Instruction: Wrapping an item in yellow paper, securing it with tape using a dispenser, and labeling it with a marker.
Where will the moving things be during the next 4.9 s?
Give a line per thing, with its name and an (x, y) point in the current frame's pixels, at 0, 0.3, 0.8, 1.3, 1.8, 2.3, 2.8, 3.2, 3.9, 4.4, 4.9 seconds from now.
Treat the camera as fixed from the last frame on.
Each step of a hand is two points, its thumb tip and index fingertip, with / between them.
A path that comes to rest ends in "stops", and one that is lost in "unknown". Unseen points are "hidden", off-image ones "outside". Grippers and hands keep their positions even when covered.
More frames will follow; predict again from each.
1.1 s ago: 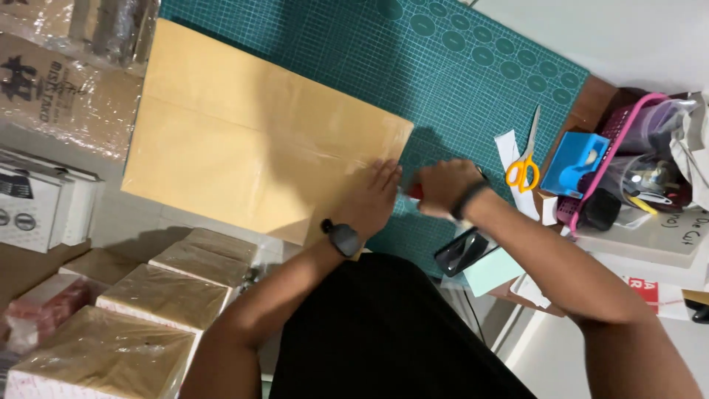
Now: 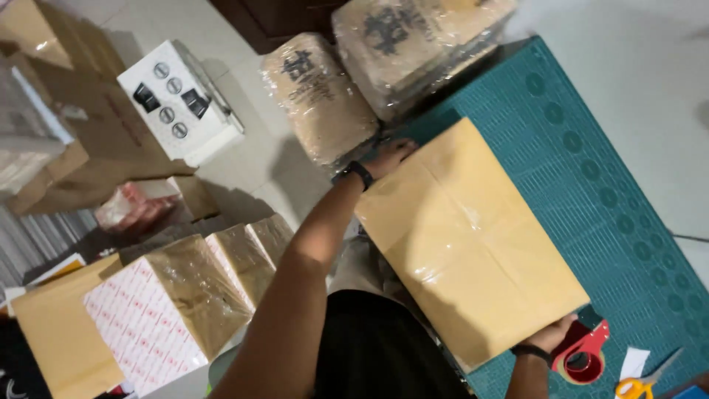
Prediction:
yellow paper-wrapped box: (471, 242) (478, 265) (450, 236) stops
black and white marker: hidden hidden hidden outside (467, 354) (479, 396) (481, 334) (485, 339) (487, 342) (486, 344) (497, 351)
black marker cap: hidden hidden hidden hidden (444, 330) (402, 289) (363, 251) (367, 259) stops
left hand: (417, 144)/(416, 154) (383, 191)/(398, 188) (487, 231)/(505, 232) (539, 319)/(572, 300) (441, 348)/(435, 318) (367, 292)/(343, 296) (370, 256)/(354, 267) (381, 261)/(367, 264) (383, 266)/(371, 259) (380, 266)/(373, 256) (383, 265)/(382, 242)
right hand: (574, 312)/(554, 287) (554, 335)/(559, 327) outside outside (496, 376)/(486, 363) (472, 363)/(463, 369) (476, 318)/(478, 327) (482, 319)/(484, 327) (488, 324)/(488, 333) (485, 327)/(488, 340) (493, 332)/(495, 344)

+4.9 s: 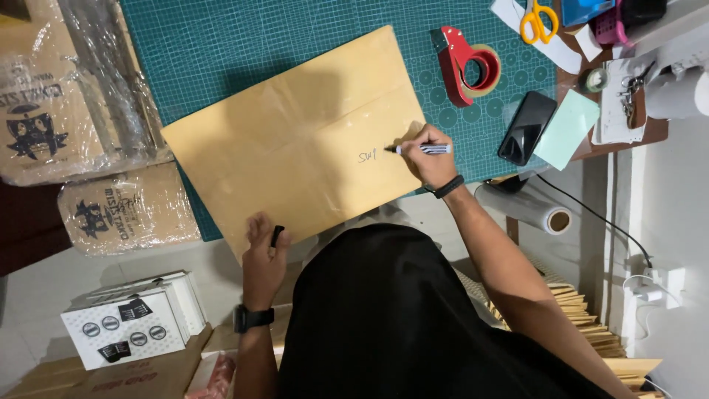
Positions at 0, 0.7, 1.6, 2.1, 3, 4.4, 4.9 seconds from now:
black and white marker: (421, 149) (427, 148) (438, 142) (412, 211) (415, 196) outside outside
black marker cap: (277, 235) (277, 235) (274, 234) (333, 227) (379, 206) hidden hidden
left hand: (284, 231)/(272, 216) (285, 231)/(263, 212) (283, 230)/(266, 215) (351, 236)/(337, 231) (384, 215)/(357, 215) unknown
right hand: (402, 144)/(414, 148) (409, 139)/(420, 142) (424, 135)/(432, 141) (381, 210)/(397, 206) (399, 189)/(407, 199) outside outside

